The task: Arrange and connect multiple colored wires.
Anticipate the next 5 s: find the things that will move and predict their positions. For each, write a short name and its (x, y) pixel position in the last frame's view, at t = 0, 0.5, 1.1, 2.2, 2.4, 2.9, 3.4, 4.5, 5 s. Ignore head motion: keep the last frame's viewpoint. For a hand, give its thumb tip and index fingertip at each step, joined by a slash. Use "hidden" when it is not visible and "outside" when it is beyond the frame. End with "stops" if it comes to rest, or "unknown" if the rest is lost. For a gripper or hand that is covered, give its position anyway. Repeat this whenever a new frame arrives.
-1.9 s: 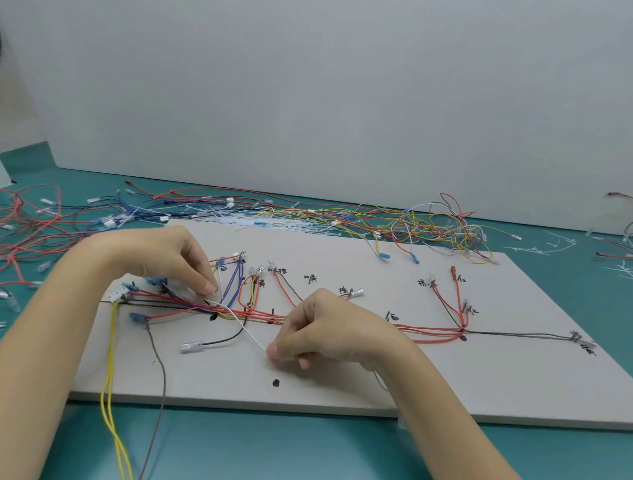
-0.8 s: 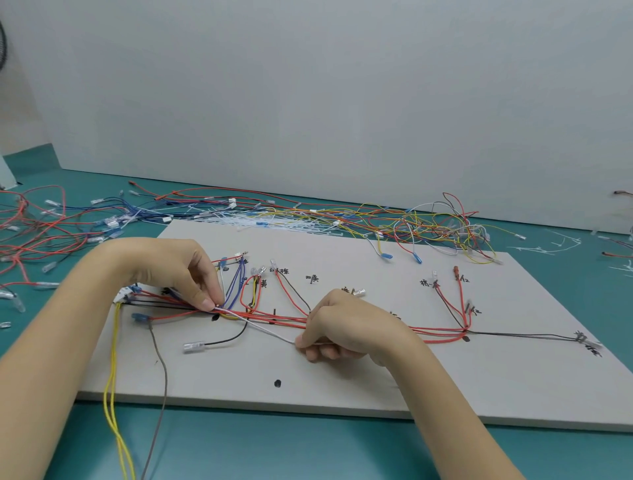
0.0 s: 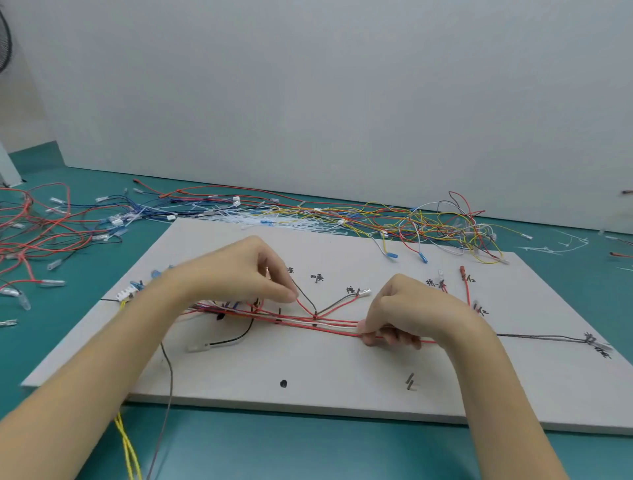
white wire: (291, 320) (272, 313) (282, 314) (282, 316) (281, 316) (281, 317) (281, 317) (283, 317) (286, 319)
left hand: (295, 298)/(296, 296) (360, 317)/(367, 322) (368, 322)/(394, 312) (344, 322)/(398, 313) (346, 322)/(398, 312) (348, 320)/(398, 312) (348, 321)/(400, 310) (348, 323)/(398, 304) (212, 272)/(226, 269)
right hand: (363, 331)/(368, 344) (399, 322)/(407, 339) (402, 320)/(418, 324) (373, 300)/(372, 307) (377, 300)/(376, 308) (368, 297)/(368, 304) (390, 303)/(411, 313) (400, 317)/(410, 328) (406, 286)/(405, 296)

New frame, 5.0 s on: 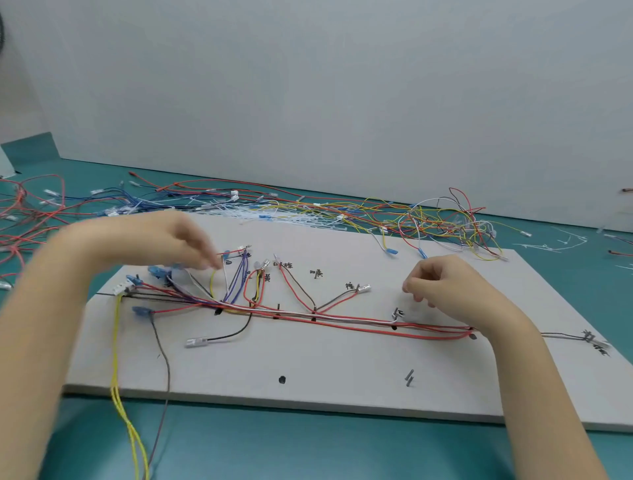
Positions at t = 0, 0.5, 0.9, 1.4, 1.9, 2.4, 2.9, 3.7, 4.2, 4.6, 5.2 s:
long branched yellow wire: (140, 445) (140, 445) (163, 426) (229, 392) (316, 259) (336, 250) (324, 259) (298, 276) (354, 232) (350, 241) (337, 235)
shorter yellow wire: (118, 408) (118, 408) (143, 403) (258, 303) (262, 231) (245, 213) (202, 173) (274, 344) (284, 355) (275, 348) (279, 272)
brown wire: (166, 399) (166, 399) (166, 399) (218, 373) (280, 337) (255, 401) stops
left hand: (210, 266)/(225, 264) (86, 320)/(102, 290) (142, 296)/(140, 268) (250, 286)/(230, 294) (286, 227)/(281, 247) (247, 215)/(243, 238) (208, 178)/(219, 196) (249, 197)/(246, 219) (248, 222)/(243, 293) (255, 283)/(252, 302) (264, 255)/(260, 281)
right hand: (406, 283)/(405, 292) (402, 283)/(400, 292) (400, 284)/(399, 294) (318, 270)/(313, 287) (311, 264)/(292, 268) (339, 260)/(325, 240) (343, 269)/(334, 257) (299, 287)/(272, 325) (387, 220)/(352, 211) (380, 240)/(374, 260) (375, 248)/(335, 266)

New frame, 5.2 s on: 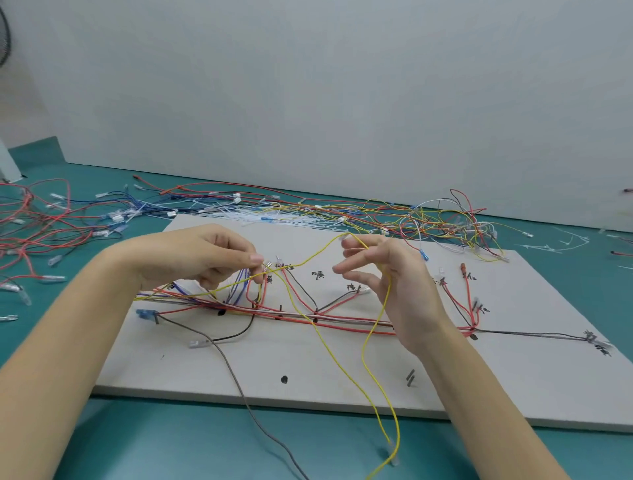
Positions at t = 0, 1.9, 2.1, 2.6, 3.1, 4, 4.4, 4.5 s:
long branched yellow wire: (338, 237) (368, 250) (368, 248) (354, 254) (346, 224) (418, 308) (380, 242) (382, 244)
shorter yellow wire: (281, 273) (191, 447) (191, 447) (179, 462) (247, 472) (242, 416) (252, 411) (252, 411)
brown wire: (244, 399) (244, 399) (244, 399) (244, 399) (274, 367) (281, 341) (231, 395) (231, 395)
left hand: (266, 257)/(263, 282) (220, 270)/(204, 281) (251, 273)/(268, 265) (302, 265)/(320, 267) (290, 237)/(272, 275) (269, 227)/(267, 249) (336, 272)/(318, 270) (367, 326)/(341, 321)
right hand: (375, 249)/(336, 267) (382, 227)/(345, 226) (381, 225)/(345, 223) (375, 235)/(353, 243) (379, 239)/(351, 226) (459, 233)/(449, 215) (434, 235)/(426, 216) (434, 235)/(429, 217)

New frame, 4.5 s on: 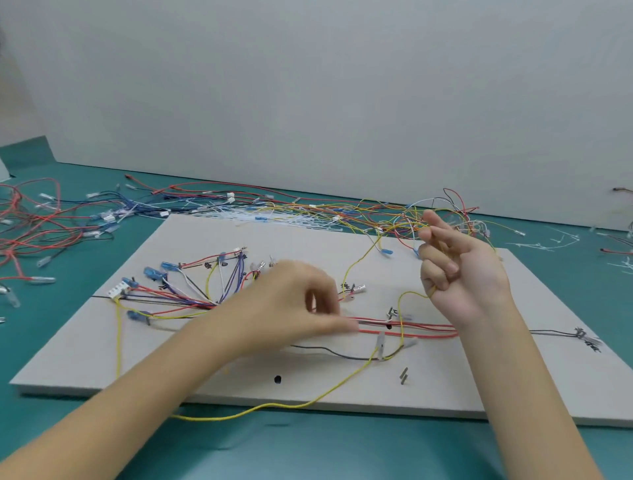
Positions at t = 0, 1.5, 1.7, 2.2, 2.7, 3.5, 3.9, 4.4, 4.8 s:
long branched yellow wire: (376, 242) (369, 240) (373, 242) (386, 259) (375, 257) (336, 314) (340, 301) (350, 289) (336, 286)
left hand: (361, 324)/(335, 319) (315, 277)/(311, 266) (311, 292)/(314, 278) (325, 298)/(322, 306) (333, 306)/(328, 314) (310, 312)/(310, 311) (306, 314)/(305, 310) (313, 312)/(318, 306) (315, 313)/(318, 307)
right hand: (426, 234)/(422, 216) (446, 225)/(441, 205) (449, 226)/(443, 207) (456, 242)/(461, 222) (382, 238)/(377, 235) (337, 301)/(342, 301) (341, 284)/(350, 283) (360, 281)/(351, 270) (344, 258)/(338, 272)

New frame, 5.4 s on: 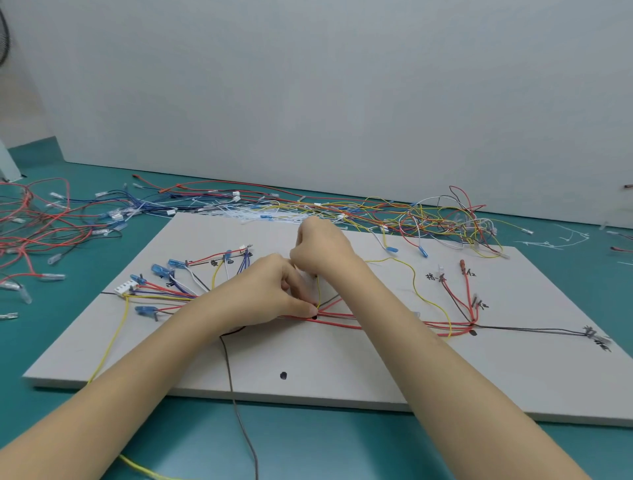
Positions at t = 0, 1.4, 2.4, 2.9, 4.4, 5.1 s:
long branched yellow wire: (381, 260) (390, 278) (355, 317) stops
right hand: (303, 252)/(298, 249) (318, 317)/(308, 297) (413, 315)/(432, 323) (466, 313)/(479, 323) (485, 319)/(481, 321) (470, 306)/(471, 316)

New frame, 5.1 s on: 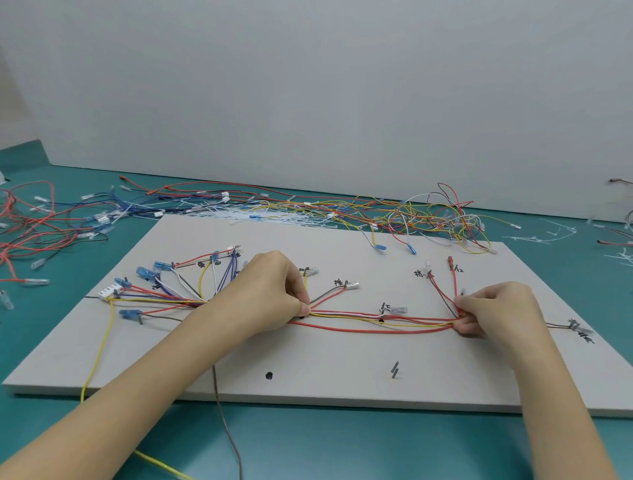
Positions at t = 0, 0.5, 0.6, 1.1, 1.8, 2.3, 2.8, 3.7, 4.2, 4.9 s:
long branched yellow wire: (341, 317) (292, 309) (284, 307) (282, 301) (281, 298) (283, 296) (283, 298) (274, 288) stops
white wiring board: (323, 309) (274, 300) (266, 298) (261, 296) (261, 296) (261, 296) (261, 296) (254, 287) stops
left hand: (308, 309)/(306, 310) (260, 302)/(256, 301) (254, 299)/(250, 298) (251, 298)/(251, 294) (251, 298)/(250, 293) (252, 298)/(250, 294) (250, 297)/(249, 293) (235, 283)/(236, 285) stops
right hand: (458, 301)/(458, 312) (412, 288)/(411, 299) (404, 285)/(404, 299) (443, 273)/(455, 289) (504, 281)/(498, 265) (517, 253)/(513, 248) (507, 277)/(499, 295) (492, 272)/(487, 296) (489, 290)/(497, 305) (493, 290)/(494, 295)

